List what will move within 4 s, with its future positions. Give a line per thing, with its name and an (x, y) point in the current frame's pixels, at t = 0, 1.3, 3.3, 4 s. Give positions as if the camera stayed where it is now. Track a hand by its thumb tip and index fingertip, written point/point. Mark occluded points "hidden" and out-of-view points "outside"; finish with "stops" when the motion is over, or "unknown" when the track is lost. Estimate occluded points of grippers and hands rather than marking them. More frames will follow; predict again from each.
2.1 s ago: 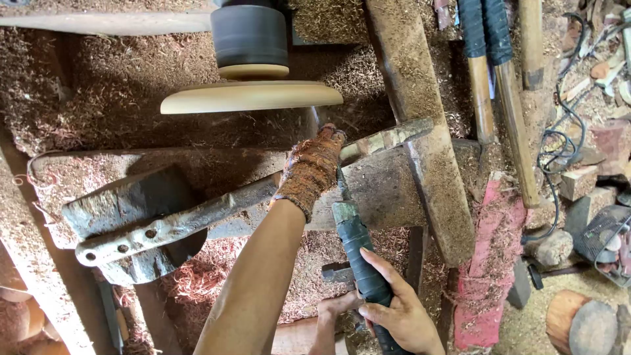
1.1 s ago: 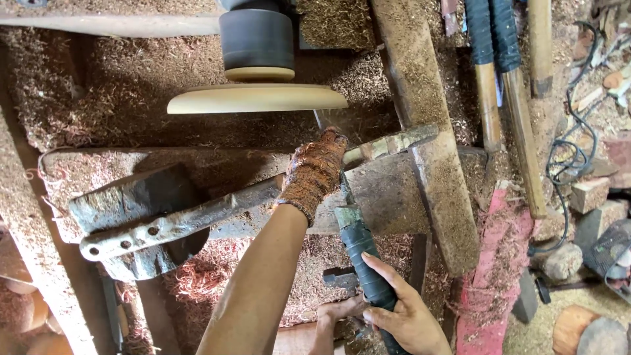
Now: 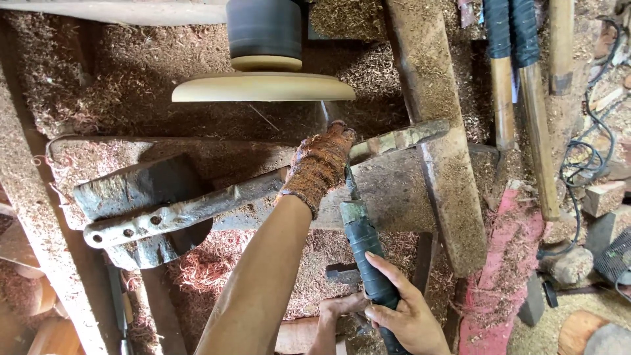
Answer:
turning chisel with black-wrapped handle: (361, 233) (389, 225) (366, 226) (379, 224)
left hand: (343, 199)/(352, 141) (344, 185)/(337, 117) (279, 148)/(351, 112) (336, 138)/(344, 118)
right hand: (365, 307)/(369, 258) (411, 299)/(402, 229) (369, 306)/(381, 241) (396, 298)/(396, 239)

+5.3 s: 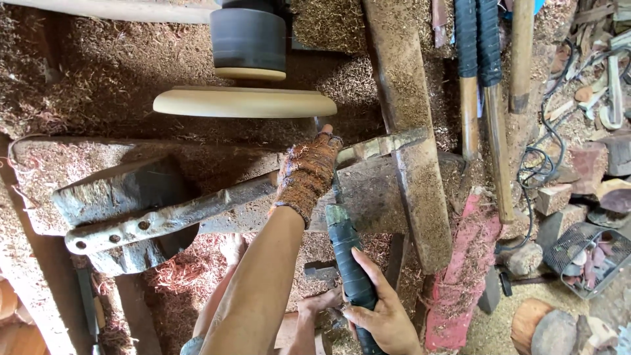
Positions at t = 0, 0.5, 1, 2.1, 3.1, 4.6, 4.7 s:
turning chisel with black-wrapped handle: (343, 236) (345, 236) (357, 235) (346, 236) (347, 236) (355, 234) (354, 234)
left hand: (284, 163)/(333, 129) (323, 147)/(321, 134) (321, 166)/(335, 144) (340, 173)/(335, 139) (332, 184)/(340, 149) (323, 165)/(337, 143) (324, 165)/(337, 146)
right hand: (345, 309)/(355, 252) (350, 309)/(357, 253) (370, 305)/(368, 251) (347, 307)/(356, 254) (352, 306)/(358, 254) (366, 302)/(366, 252) (362, 304)/(364, 252)

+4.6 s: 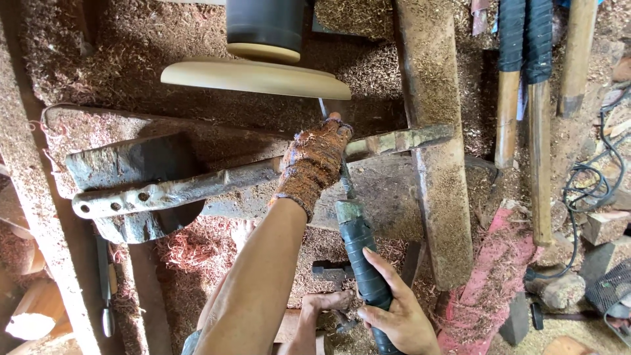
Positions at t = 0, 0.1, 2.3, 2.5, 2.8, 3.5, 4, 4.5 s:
turning chisel with black-wrapped handle: (356, 233) (354, 233) (321, 236) (313, 236) (312, 238) (420, 349) (385, 329) (335, 250)
metal tool rest bar with holes: (260, 173) (260, 173) (260, 173) (260, 173) (260, 173) (227, 175) (221, 171) (230, 165)
long dusty wooden beam: (434, 116) (434, 116) (434, 116) (434, 116) (434, 116) (434, 116) (390, 118) (394, 118)
left hand: (330, 156)/(349, 133) (330, 155)/(347, 136) (295, 184)/(309, 135) (308, 120)/(285, 129) (310, 148)/(325, 132) (182, 200)/(200, 173) (188, 197)/(193, 163) (301, 152)/(329, 138)
right hand: (358, 309)/(365, 254) (354, 310)/(363, 254) (313, 315)/(324, 258) (306, 314)/(321, 260) (288, 317)/(311, 263) outside outside/(401, 344) (329, 333)/(354, 256)

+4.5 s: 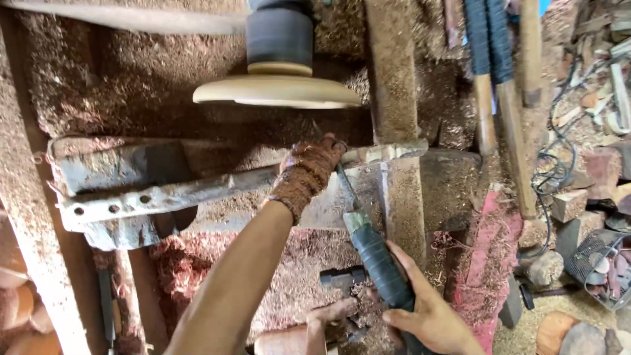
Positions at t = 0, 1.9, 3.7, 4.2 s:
turning chisel with black-wrapped handle: (368, 242) (346, 225) (359, 220) (350, 221)
left hand: (321, 158)/(344, 143) (331, 123)/(319, 126) (325, 125)/(321, 122) (326, 127)/(327, 122)
right hand: (382, 313)/(388, 243) (348, 298)/(360, 245) (372, 291)/(372, 240) (357, 288)/(361, 241)

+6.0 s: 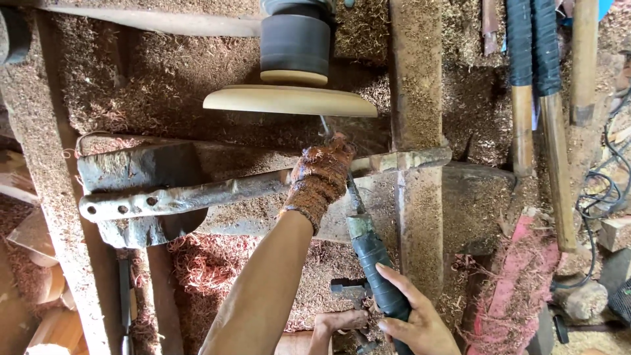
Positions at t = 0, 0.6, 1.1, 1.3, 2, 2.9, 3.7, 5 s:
turning chisel with black-wrapped handle: (368, 246) (356, 248) (350, 252) (368, 257) (405, 228) (398, 232) (381, 235) (392, 232)
left hand: (333, 140)/(337, 137) (334, 150)/(350, 137) (350, 142)/(341, 143) (334, 168)/(359, 159) (351, 158)/(361, 152) (349, 160)/(359, 152) (352, 159)/(363, 153) (358, 156)/(364, 149)
right hand: (380, 320)/(379, 268) (357, 324)/(366, 276) (343, 328)/(366, 275) (369, 343)/(395, 272) (442, 309)/(424, 235) (427, 308)/(419, 244) (392, 317)/(397, 251) (414, 310)/(410, 249)

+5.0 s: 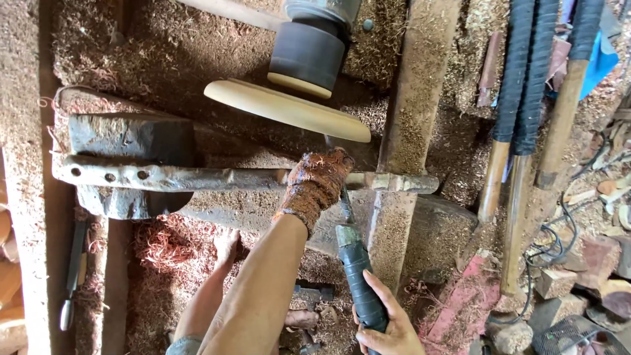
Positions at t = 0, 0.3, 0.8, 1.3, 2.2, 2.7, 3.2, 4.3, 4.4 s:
turning chisel with black-wrapped handle: (354, 254) (359, 254) (362, 252) (356, 251) (342, 255) (339, 254) (348, 254) stops
left hand: (338, 176)/(346, 170) (333, 178)/(345, 170) (334, 175)/(339, 168) (330, 176)/(339, 172) (329, 163)/(335, 157) (339, 172)/(345, 175) (336, 174)/(345, 173) stops
right hand: (357, 332)/(367, 274) (367, 330)/(371, 272) (375, 329)/(375, 270) (365, 329)/(369, 272) (332, 336)/(352, 274) (325, 333)/(348, 273) (350, 329)/(360, 272) (362, 328)/(367, 273) (358, 330)/(365, 272)

